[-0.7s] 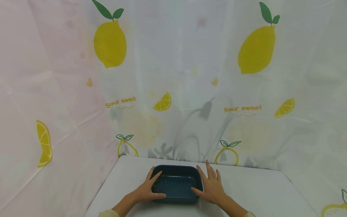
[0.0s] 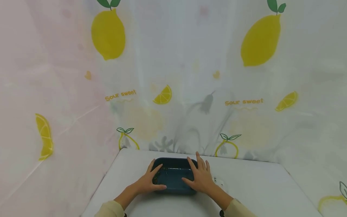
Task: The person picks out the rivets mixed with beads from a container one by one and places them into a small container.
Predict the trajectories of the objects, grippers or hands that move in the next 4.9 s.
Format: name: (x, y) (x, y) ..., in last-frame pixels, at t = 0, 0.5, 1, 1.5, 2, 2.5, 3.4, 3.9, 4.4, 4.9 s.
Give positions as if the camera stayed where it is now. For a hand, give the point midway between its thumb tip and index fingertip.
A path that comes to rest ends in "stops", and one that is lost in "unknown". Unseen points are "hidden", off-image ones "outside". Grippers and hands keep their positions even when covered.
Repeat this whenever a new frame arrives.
small metal rivet: hidden hidden hidden hidden hidden hidden (166, 170) (168, 161) (182, 163) (201, 160)
right hand: (182, 168) (172, 169) (167, 167) (162, 170) (160, 173) (161, 176) (164, 172) (166, 162) (178, 162) (199, 161)

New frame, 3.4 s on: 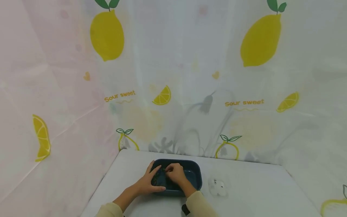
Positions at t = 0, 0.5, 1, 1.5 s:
small metal rivet: (165, 172) (168, 162) (182, 164) (201, 162)
right hand: (163, 173) (165, 164) (178, 164) (198, 162)

